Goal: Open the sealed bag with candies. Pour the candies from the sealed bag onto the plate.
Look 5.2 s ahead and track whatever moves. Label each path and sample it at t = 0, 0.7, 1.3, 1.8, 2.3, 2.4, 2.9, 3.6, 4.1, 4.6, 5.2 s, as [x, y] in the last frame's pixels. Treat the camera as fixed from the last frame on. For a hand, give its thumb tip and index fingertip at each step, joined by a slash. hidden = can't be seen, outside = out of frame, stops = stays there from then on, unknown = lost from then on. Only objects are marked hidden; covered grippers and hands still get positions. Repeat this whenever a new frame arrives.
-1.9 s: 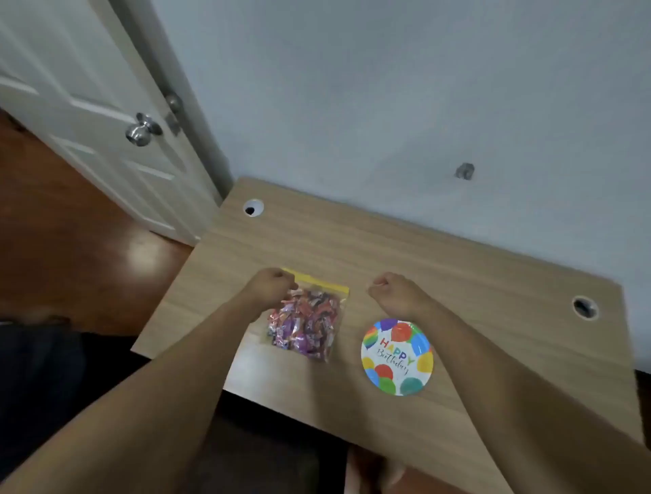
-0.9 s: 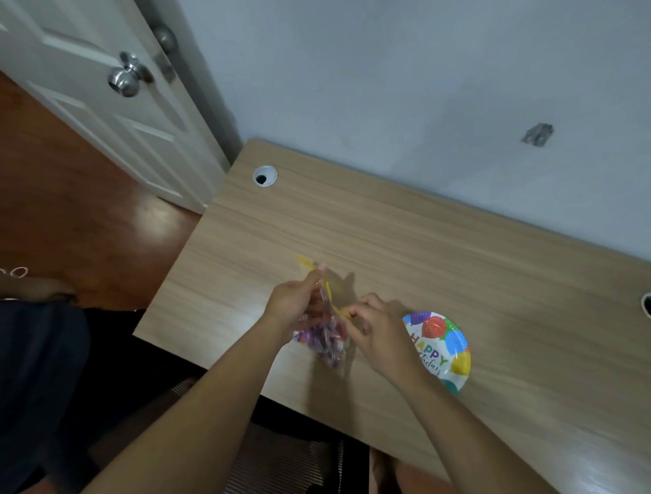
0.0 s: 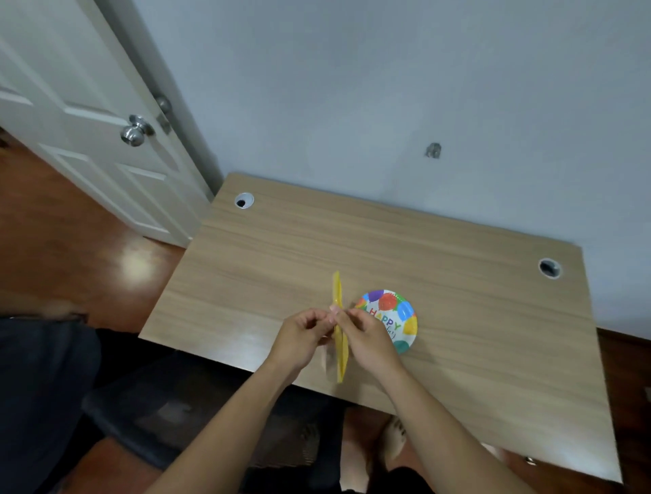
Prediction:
clear zip bag with yellow seal: [338, 331] [372, 348] [378, 368] [380, 366] [376, 371] [378, 370] [382, 357] [381, 336] [389, 349] stops
pile of wrapped candies: hidden hidden hidden hidden [377, 357] [381, 357] [390, 362] [387, 364] [389, 373] [389, 363] [388, 355]
left hand: [333, 320]/[333, 330] [373, 336]/[364, 345] [381, 350]/[367, 362] [368, 347]/[370, 362] [334, 330]/[326, 341] [334, 328]/[325, 342] [327, 341]/[335, 330] [360, 346]/[375, 337] [384, 340]/[374, 332] [390, 333]/[367, 330] [387, 330]/[365, 329]
right hand: [334, 309]/[333, 323] [377, 342]/[381, 354] [381, 354]/[373, 363] [387, 353]/[378, 366] [420, 361]/[434, 379] [419, 353]/[428, 375] [417, 328]/[424, 351] [456, 322]/[434, 345] [408, 349]/[397, 366] [404, 349]/[402, 356] [406, 348]/[404, 355]

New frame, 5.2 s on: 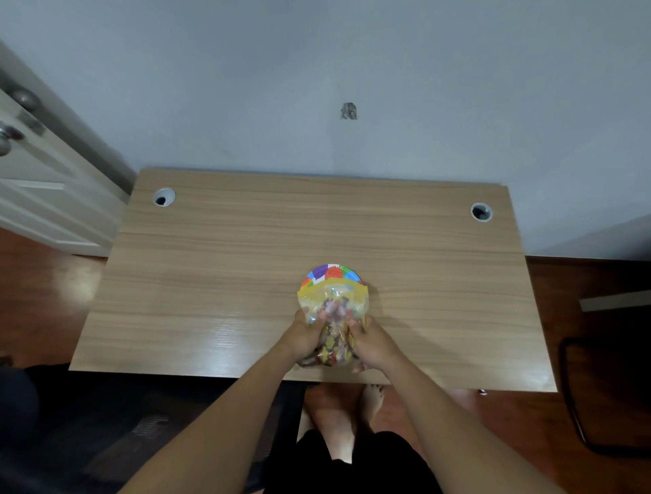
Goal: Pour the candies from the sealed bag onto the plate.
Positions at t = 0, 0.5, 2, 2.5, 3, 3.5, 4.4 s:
clear zip bag with yellow seal: [334, 321] [333, 322] [335, 332] [337, 338] [336, 341] [335, 339] [335, 351]
pile of wrapped candies: [335, 330] [333, 318] [334, 311] [333, 297] [332, 295] [332, 288] [332, 288]
left hand: [328, 306]/[312, 309] [323, 312]/[315, 309] [323, 331]/[328, 338] [329, 334]/[334, 335] [327, 338]/[325, 331] [323, 334]/[321, 324] [323, 345]/[315, 333]
right hand: [350, 320]/[351, 326] [350, 324]/[351, 331] [354, 330]/[353, 328] [355, 337]/[357, 339] [357, 340]/[358, 335] [358, 338]/[357, 335] [361, 354]/[359, 349]

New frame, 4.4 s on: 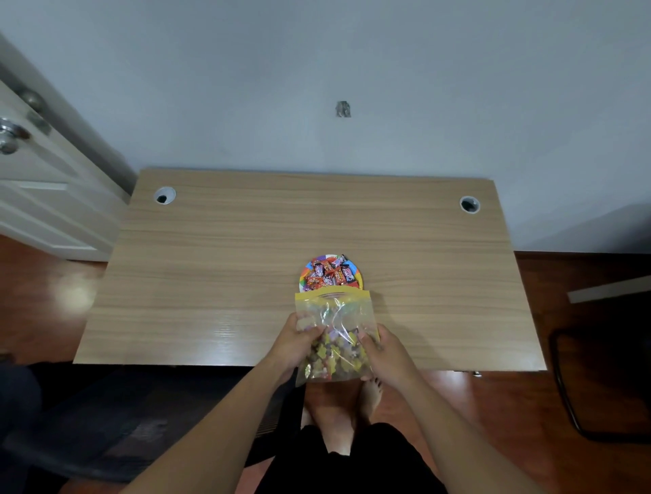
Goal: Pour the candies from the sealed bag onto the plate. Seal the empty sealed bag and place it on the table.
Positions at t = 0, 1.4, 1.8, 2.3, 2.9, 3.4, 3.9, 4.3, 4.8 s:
clear zip bag with yellow seal: [336, 333] [328, 294] [328, 291] [315, 288] [295, 290] [297, 291] [288, 280] [285, 279] [283, 275]
left hand: [324, 326]/[316, 317] [300, 293]/[308, 298] [286, 274]/[291, 272] [296, 268]/[300, 269] [285, 265]/[284, 265] [275, 263]/[279, 262] [261, 259]/[264, 257] [242, 252]/[245, 251] [231, 250]/[236, 250]
right hand: [360, 334]/[358, 331] [354, 307]/[358, 287] [363, 288]/[358, 285] [318, 288]/[321, 265] [288, 270]/[297, 270] [284, 267]/[294, 270] [297, 267]/[303, 267] [316, 272]/[322, 274] [326, 277]/[330, 276]

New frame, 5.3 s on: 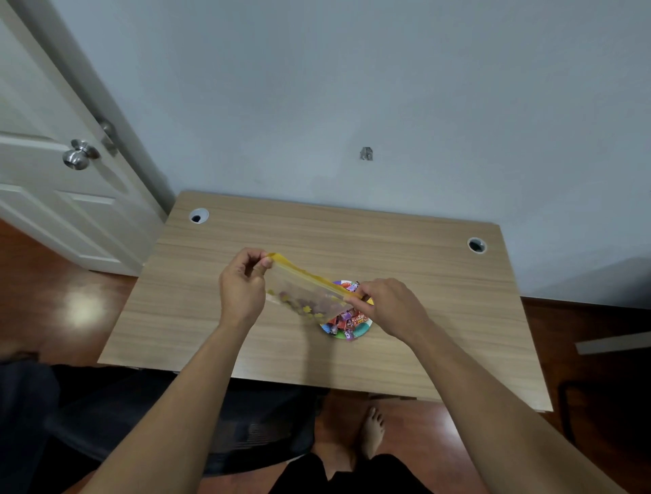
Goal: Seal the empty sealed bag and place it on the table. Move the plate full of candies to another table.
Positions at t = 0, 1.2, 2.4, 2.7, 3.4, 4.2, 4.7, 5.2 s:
clear zip bag with yellow seal: [306, 289] [277, 284] [263, 291] [263, 291] [263, 291] [263, 291] [263, 291] hidden
colorful birthday paper plate: [346, 311] [346, 311] [346, 311] [345, 310] [351, 313] [428, 342] [584, 456] outside
pile of wrapped candies: [346, 315] [346, 315] [346, 315] [344, 309] [350, 312] [427, 340] [583, 452] outside
left hand: [265, 262]/[269, 262] [247, 271]/[263, 275] [314, 296]/[313, 296] [317, 304]/[317, 302] [322, 307]/[325, 305] [393, 320]/[397, 321] [545, 415]/[546, 416] outside
right hand: [348, 296]/[360, 305] [294, 291]/[304, 291] [378, 304]/[379, 306] [373, 308]/[374, 310] [380, 317]/[378, 317] [465, 354]/[462, 352] [636, 483]/[624, 479] outside

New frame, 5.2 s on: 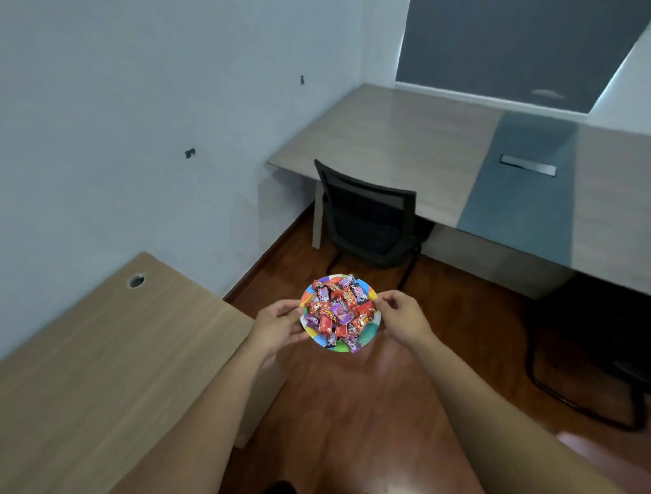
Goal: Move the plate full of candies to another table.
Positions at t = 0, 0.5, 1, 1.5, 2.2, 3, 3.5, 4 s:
colorful birthday paper plate: [341, 313] [458, 265] [518, 223] [552, 187] [550, 156] [530, 159] [528, 166] [529, 165]
pile of wrapped candies: [340, 311] [457, 263] [518, 221] [553, 186] [550, 154] [530, 158] [527, 165] [529, 164]
left hand: [304, 308]/[306, 306] [427, 249]/[425, 249] [491, 205]/[490, 208] [527, 173]/[528, 175] [529, 145]/[530, 147] [514, 149]/[515, 151] [511, 157]/[510, 160] [513, 154]/[508, 159]
right hand: [375, 296]/[372, 299] [493, 264]/[489, 267] [553, 230]/[549, 233] [582, 196]/[576, 200] [574, 163]/[570, 168] [549, 165]/[547, 169] stops

